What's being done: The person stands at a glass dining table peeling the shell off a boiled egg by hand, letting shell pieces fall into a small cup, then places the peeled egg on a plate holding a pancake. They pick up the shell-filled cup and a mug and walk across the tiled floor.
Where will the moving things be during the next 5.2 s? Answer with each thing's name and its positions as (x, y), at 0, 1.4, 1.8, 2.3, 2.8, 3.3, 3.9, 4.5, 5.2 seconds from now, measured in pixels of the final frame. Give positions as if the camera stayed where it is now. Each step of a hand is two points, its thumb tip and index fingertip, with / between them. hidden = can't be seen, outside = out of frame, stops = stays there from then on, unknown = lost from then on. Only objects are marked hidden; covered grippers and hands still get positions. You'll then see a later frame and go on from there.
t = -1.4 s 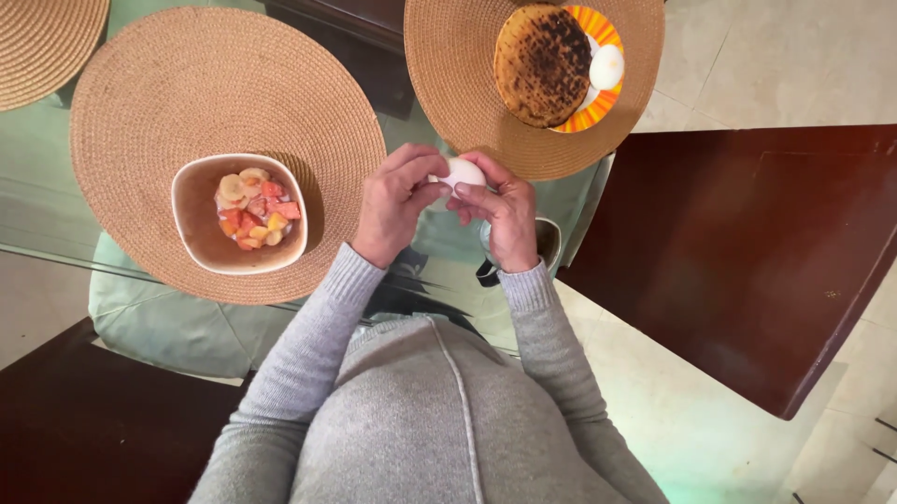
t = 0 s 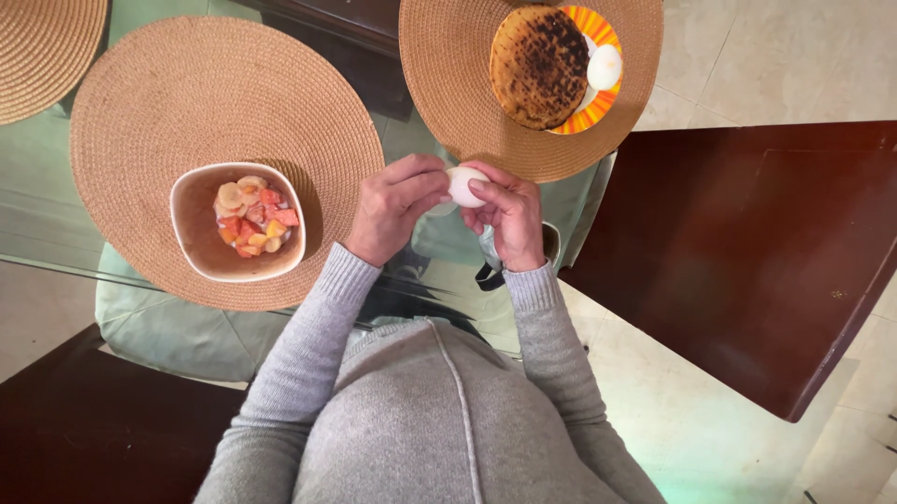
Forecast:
white boiled egg: (467, 186) (471, 174) (478, 167) (474, 169) (464, 170) (468, 166) stops
left hand: (447, 200)/(444, 182) (452, 192)/(451, 178) (450, 197)/(449, 181) (457, 191)/(448, 172) (461, 191)/(443, 170) (456, 188)/(442, 169) (463, 188)/(443, 168) (458, 185)/(441, 164) (459, 184)/(445, 174)
right hand: (479, 183)/(464, 166) (492, 160)/(470, 154) (509, 151)/(478, 148) (501, 163)/(496, 154) (486, 170)/(477, 147) (481, 173)/(481, 146) (473, 177)/(485, 146) (482, 167)/(489, 147) (474, 170)/(476, 143)

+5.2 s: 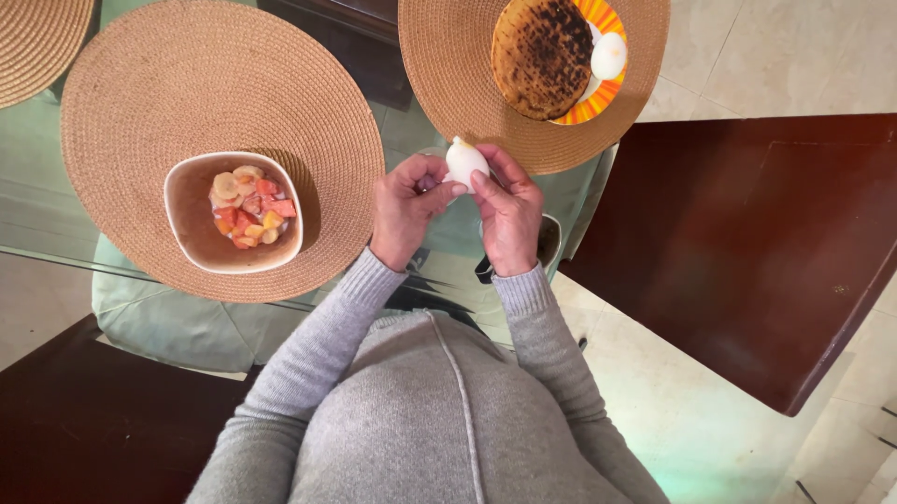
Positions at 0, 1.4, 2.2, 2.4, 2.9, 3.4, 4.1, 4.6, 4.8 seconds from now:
left hand: (461, 188)/(448, 178) (457, 183)/(446, 177) (456, 186)/(445, 180) (455, 185)/(442, 183) (431, 184)/(436, 175) (444, 177)/(451, 170) (444, 182)/(437, 172) (446, 173)/(440, 169) (438, 187)/(438, 171)
right hand: (477, 174)/(480, 148) (479, 174)/(478, 149) (468, 190)/(473, 157) (470, 187)/(476, 154) (477, 185)/(482, 153) (466, 197)/(483, 153) stops

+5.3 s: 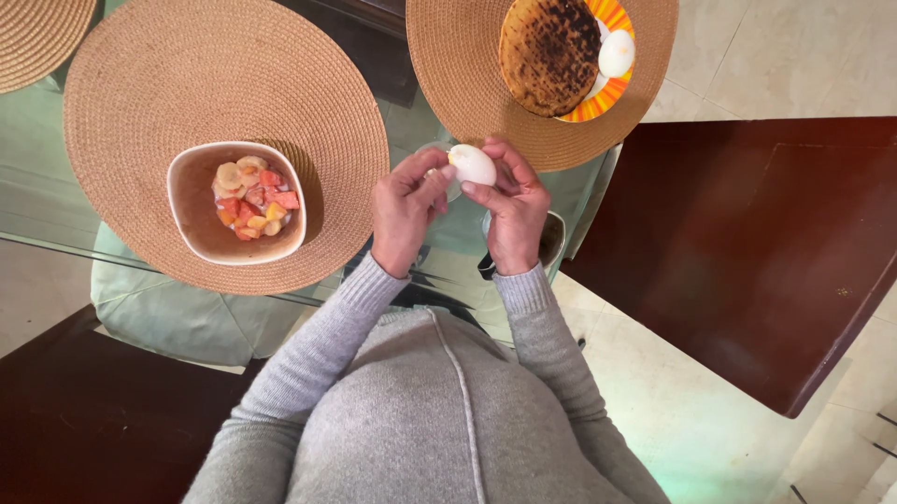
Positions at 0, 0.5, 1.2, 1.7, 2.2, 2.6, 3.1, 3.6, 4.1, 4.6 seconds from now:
left hand: (449, 169)/(453, 167) (453, 172)/(450, 168) (438, 168)/(435, 165) (460, 178)/(451, 155) (453, 184)/(444, 148) (451, 181)/(441, 149) (452, 183)/(443, 163) (455, 185)/(441, 160) (457, 181)/(447, 157) (451, 179)/(441, 163)
right hand: (466, 188)/(488, 149) (458, 186)/(480, 149) (464, 186)/(490, 146) (486, 173)/(493, 144) (471, 174)/(475, 136) (482, 164)/(473, 140) (481, 169)/(478, 144) (472, 174)/(474, 147) stops

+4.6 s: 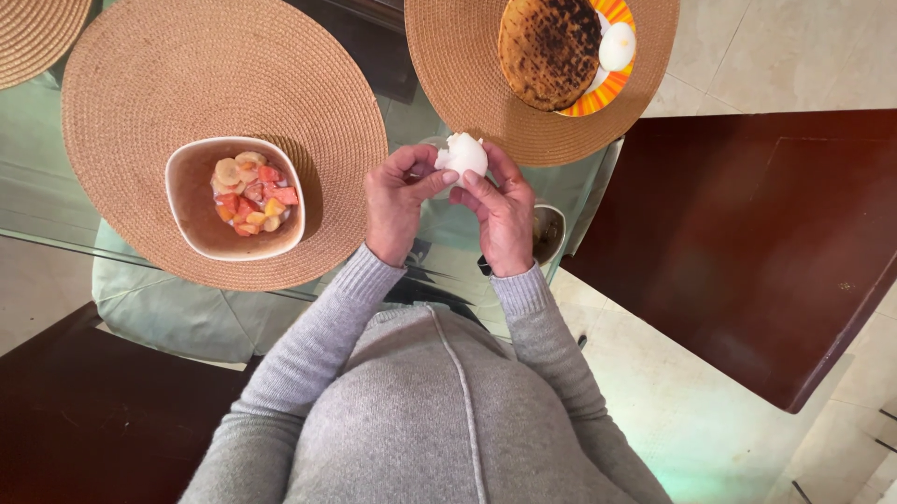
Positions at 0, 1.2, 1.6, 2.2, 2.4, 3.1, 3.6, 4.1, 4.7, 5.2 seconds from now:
left hand: (451, 176)/(441, 159) (465, 180)/(451, 158) (460, 181)/(447, 159) (457, 185)/(462, 157) (459, 186)/(460, 162) (471, 189)/(464, 159) (467, 184)/(458, 168) (462, 164)/(456, 157) (447, 168)/(452, 156) (448, 165)/(442, 162)
right hand: (472, 174)/(479, 143) (484, 171)/(487, 138) (478, 175)/(486, 142) (479, 176)/(487, 146) (478, 176)/(486, 146) (488, 167)/(496, 143) (485, 166)/(496, 144) (488, 167)/(493, 138) (488, 165)/(491, 140) (503, 162)/(497, 137)

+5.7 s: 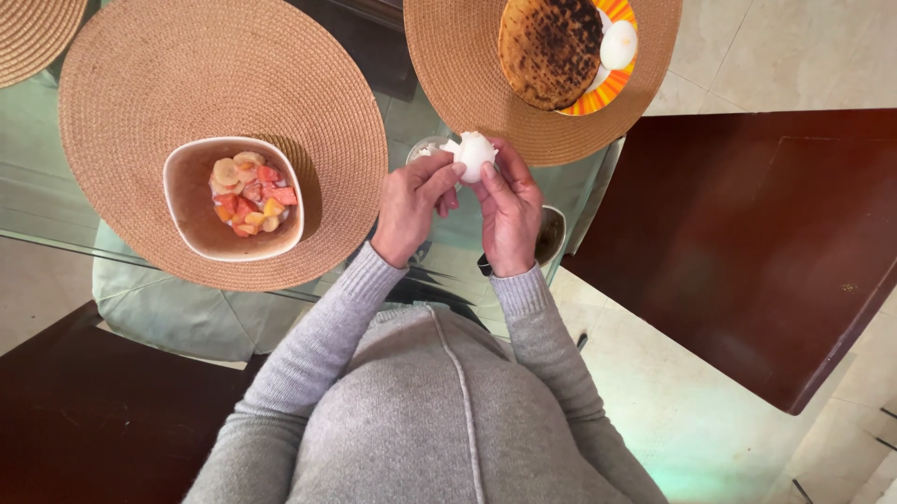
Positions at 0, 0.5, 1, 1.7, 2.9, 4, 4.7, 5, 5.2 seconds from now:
left hand: (457, 168)/(464, 173) (448, 173)/(457, 190) (442, 175)/(449, 157) (449, 175)/(437, 149) (464, 186)/(466, 175) (442, 167)/(460, 166) (469, 172)/(465, 157) (459, 179)/(463, 155) (452, 180)/(464, 166)
right hand: (490, 166)/(491, 139) (482, 170)/(484, 144) (508, 161)/(495, 134) (491, 173)/(495, 139) (477, 178)/(487, 141) (485, 173)/(494, 139) (469, 183)/(487, 141) stops

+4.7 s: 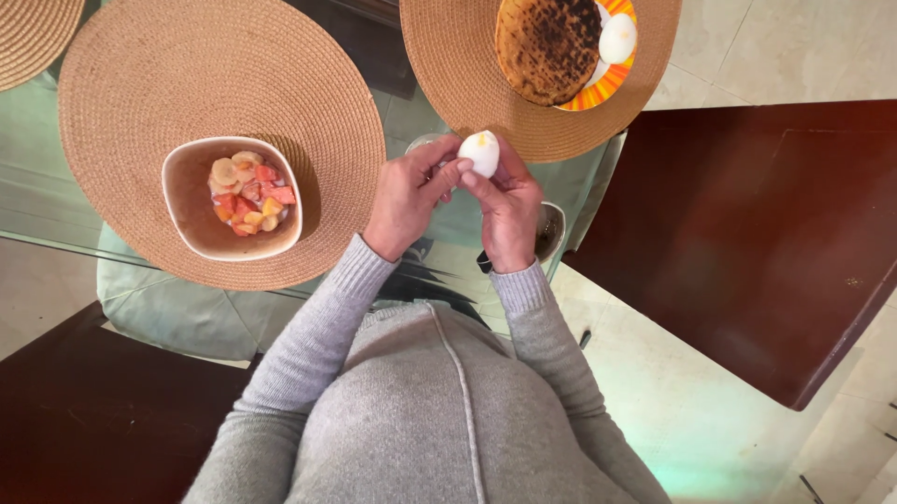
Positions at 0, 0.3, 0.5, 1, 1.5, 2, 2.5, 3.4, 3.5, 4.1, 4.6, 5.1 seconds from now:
white boiled egg: (478, 155) (475, 158) (474, 158) (472, 157) (472, 155) (472, 155) (477, 160) (470, 170) (472, 171) (473, 170) (468, 173) (466, 174)
left hand: (469, 167)/(464, 151) (459, 173)/(462, 148) (452, 174)/(463, 160) (440, 172)/(461, 153) (458, 182)/(460, 136) (451, 182)/(460, 131) (445, 175)/(444, 122) (467, 190)/(463, 156) (467, 191)/(465, 153) (463, 188)/(454, 169) (461, 195)/(464, 153) (465, 196)/(467, 165)
right hand: (468, 177)/(487, 134) (472, 178)/(486, 138) (473, 175)/(486, 138) (480, 171)/(486, 140) (476, 166)/(486, 136) (477, 164)/(484, 135) (480, 166)/(488, 140) (490, 156)/(480, 150) (485, 160)/(476, 153) (481, 164)/(476, 165) (486, 157)/(478, 172) (485, 157)/(481, 177)

